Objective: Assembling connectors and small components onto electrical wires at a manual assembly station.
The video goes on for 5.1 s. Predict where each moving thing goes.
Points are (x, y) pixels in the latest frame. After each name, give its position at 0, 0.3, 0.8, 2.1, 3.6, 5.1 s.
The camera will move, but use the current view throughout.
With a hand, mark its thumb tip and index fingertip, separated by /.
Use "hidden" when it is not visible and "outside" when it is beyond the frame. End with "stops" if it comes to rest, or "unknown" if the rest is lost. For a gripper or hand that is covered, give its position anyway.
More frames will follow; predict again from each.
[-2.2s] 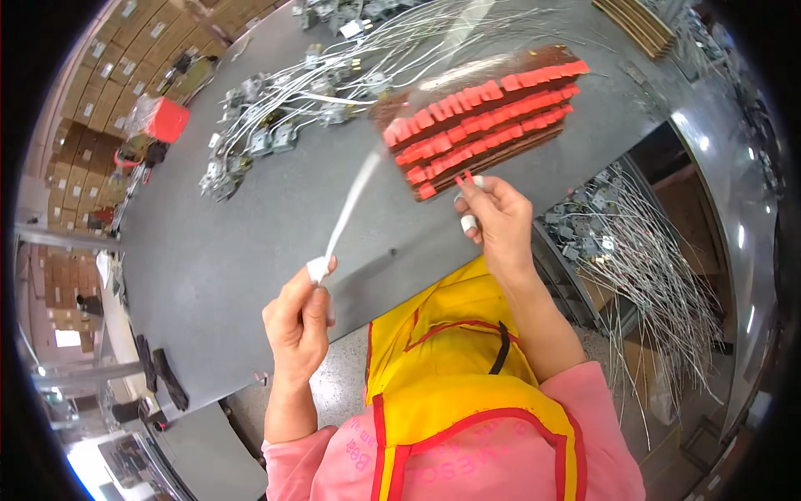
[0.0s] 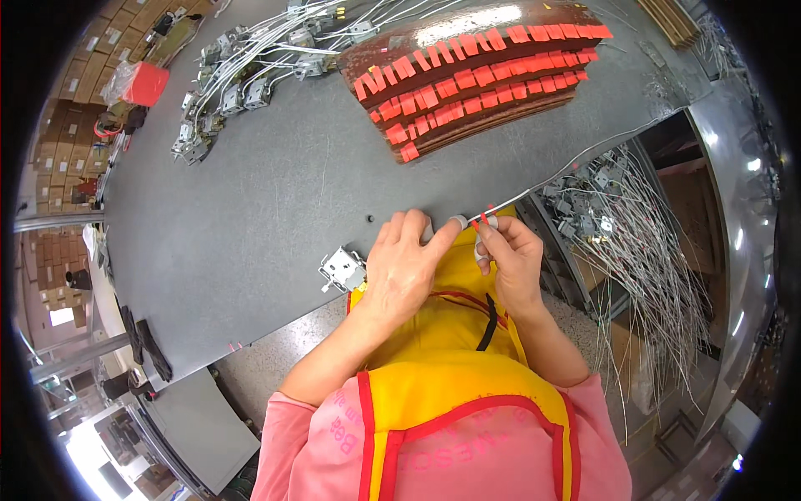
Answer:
metal thermostat with long white wire: (501, 207) (504, 204) (503, 205) (509, 203) (553, 207) hidden
left hand: (429, 251)/(454, 224) (434, 250)/(461, 222) (432, 251)/(456, 224) (436, 251)/(464, 222) (487, 268)/(491, 261) (150, 298)/(148, 289)
right hand: (485, 228)/(480, 230) (481, 232)/(478, 235) (484, 228)/(483, 232) (501, 211)/(494, 223) (543, 206)/(563, 198) (416, 150)/(412, 161)

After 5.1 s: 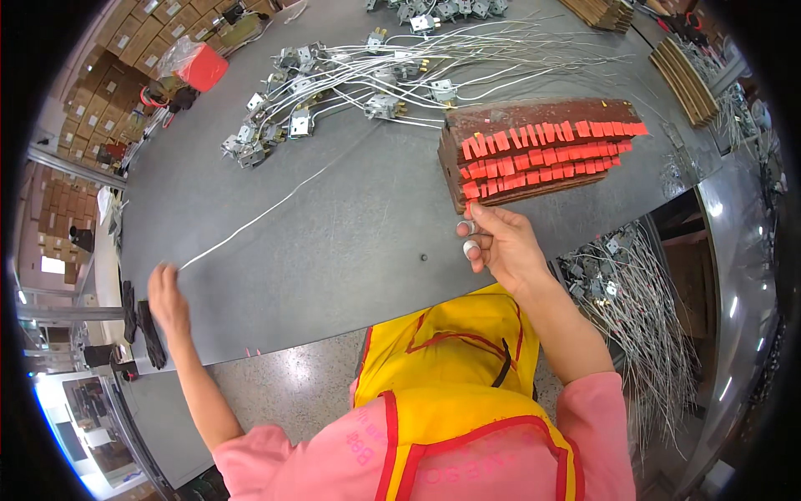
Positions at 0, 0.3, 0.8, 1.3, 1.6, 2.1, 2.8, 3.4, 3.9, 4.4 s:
metal thermostat with long white wire: (244, 228) (215, 253) (194, 270) (111, 385) (201, 278) (526, 252) (563, 247) (536, 261) (534, 265) (541, 262)
small red tape piece: (472, 207) (482, 208) (488, 258) (442, 269) (512, 304) (627, 220) (655, 193) (528, 276) (514, 276) (529, 273)
left hand: (169, 278)/(170, 269) (142, 330)/(136, 319) (133, 366)/(124, 352) (117, 391)/(105, 386) (198, 295)/(193, 274) (359, 305)/(408, 279) (451, 290)/(479, 277) (468, 292)/(499, 269) (471, 294)/(500, 271) (477, 296)/(505, 273)
right hand: (476, 205)/(469, 213) (488, 208)/(483, 217) (491, 262)/(486, 266) (449, 276)/(447, 272) (488, 277)/(517, 278) (608, 229)/(623, 221) (639, 204)/(655, 196) (536, 277)/(532, 272) (515, 281)/(511, 283) (531, 277)/(525, 281)

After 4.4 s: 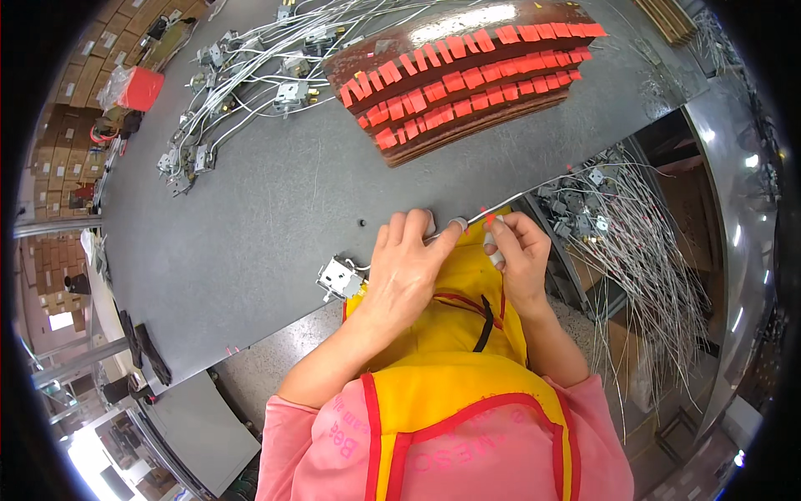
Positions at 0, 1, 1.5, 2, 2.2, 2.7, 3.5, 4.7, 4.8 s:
metal thermostat with long white wire: (501, 205) (515, 212) (542, 222) (578, 214) (602, 214) (636, 243) hidden hidden hidden
metal thermostat with long white wire: hidden hidden hidden hidden hidden hidden (172, 178) (204, 105) (202, 107)
left hand: (432, 255)/(458, 225) (429, 260)/(448, 229) (457, 256)/(451, 245) (505, 265)/(508, 261) (516, 271)/(521, 262) (301, 189)/(301, 176) (141, 220)/(142, 210) (197, 110)/(195, 101) (198, 115)/(197, 115)
right hand: (493, 224)/(488, 229) (507, 221)/(499, 195) (525, 231)/(535, 207) (547, 225)/(571, 208) (582, 218)/(590, 215) (662, 221)/(663, 220) (618, 195)/(616, 187) (495, 224)/(490, 211) (499, 222)/(496, 209)

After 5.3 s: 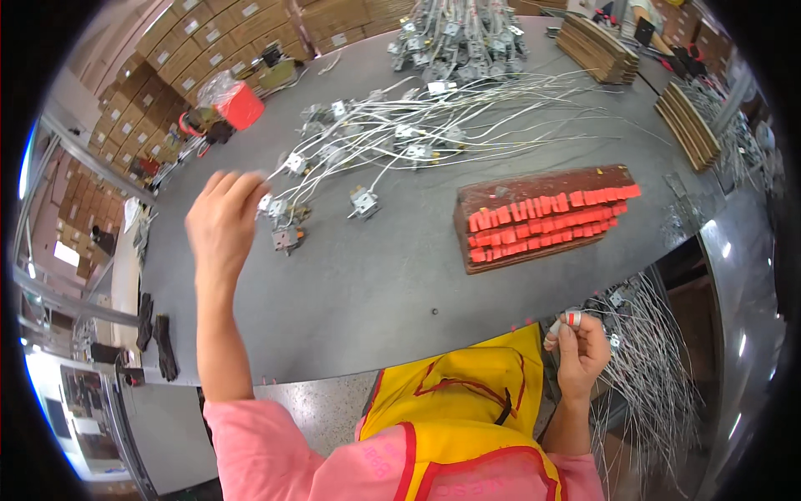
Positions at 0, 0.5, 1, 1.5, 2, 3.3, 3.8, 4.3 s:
metal thermostat with long white wire: (278, 173) (423, 305) (497, 315) (544, 303) (556, 307) (534, 317) (540, 314) (542, 312)
left hand: (259, 186)/(252, 182) (313, 335)/(309, 323) (351, 336)/(351, 332) (410, 333)/(425, 325) (448, 347)/(480, 332) (478, 345)/(501, 326) (475, 347)/(505, 326) (470, 349)/(504, 326)
right hand: (564, 327)/(565, 318) (556, 277)/(576, 247) (583, 314)/(605, 297) (627, 258)/(646, 250) (641, 252)/(657, 245) (515, 335)/(508, 338) (524, 333)/(514, 335) (616, 224)/(603, 228)

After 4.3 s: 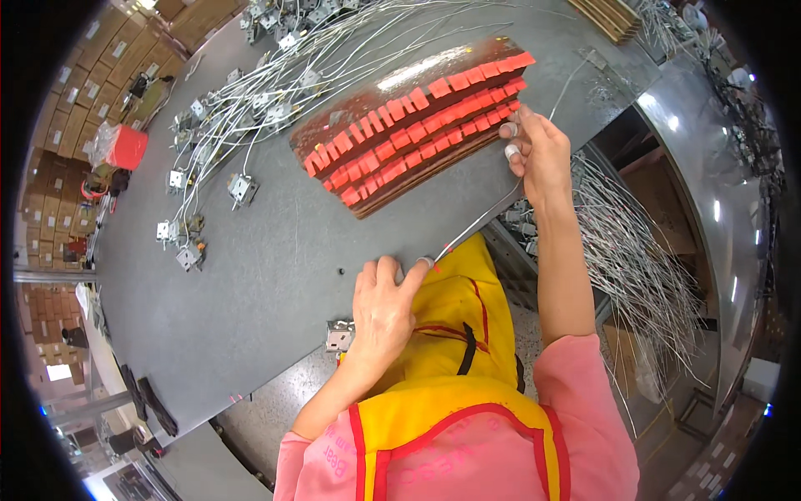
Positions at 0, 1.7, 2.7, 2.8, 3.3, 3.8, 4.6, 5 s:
metal thermostat with long white wire: (466, 232) (471, 227) (471, 226) (472, 227) (470, 237) (475, 249) (511, 222) (610, 239)
small red tape piece: (514, 106) (455, 243) (459, 241) (470, 241) (459, 222) (479, 232) (512, 212) (544, 193)
left hand: (399, 296)/(425, 261) (411, 287)/(437, 255) (409, 287)/(437, 254) (409, 287)/(437, 254) (409, 285)/(410, 274) (415, 298)/(408, 289) (451, 269)/(453, 259) (258, 182)/(247, 169)
right hand: (522, 107)/(509, 117) (459, 249)/(459, 253) (465, 250)/(464, 251) (473, 246)/(471, 248) (467, 247)/(454, 230) (469, 254)/(471, 235) (500, 219)/(511, 215) (662, 233)/(657, 226)

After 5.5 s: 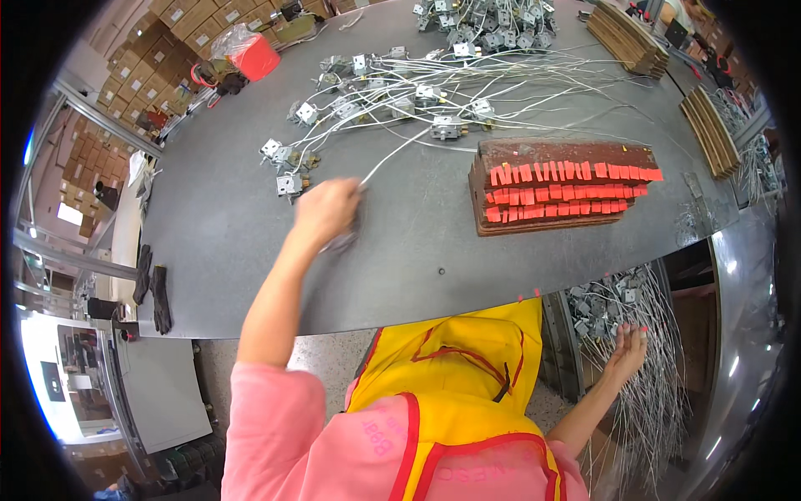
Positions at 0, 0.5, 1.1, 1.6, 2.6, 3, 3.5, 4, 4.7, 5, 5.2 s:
metal thermostat with long white wire: (394, 153) (119, 319) (523, 336) (570, 276) (550, 288) (544, 292) (548, 290) (551, 290) (554, 289) (557, 291) (558, 283)
small red tape piece: (644, 280) (651, 279) (651, 259) (650, 243) (586, 283) (517, 305) (516, 303) (528, 307) (532, 293) (538, 298) (539, 294)
left hand: (348, 195)/(345, 194) (125, 328)/(115, 315) (395, 313)/(419, 305) (401, 313)/(422, 301) (480, 307)/(503, 292) (479, 311)/(501, 297) (487, 313)/(510, 297) (488, 313)/(512, 297) (489, 313)/(513, 298) (478, 314)/(506, 296) (470, 311)/(497, 291)
right hand: (638, 332)/(639, 328) (645, 285)/(646, 277) (537, 335)/(562, 322) (639, 252)/(657, 251) (592, 289)/(590, 285) (523, 308)/(516, 307) (522, 307)/(514, 312) (531, 309)/(527, 313) (536, 296)/(528, 304) (550, 303)/(541, 298) (557, 299)/(558, 274)

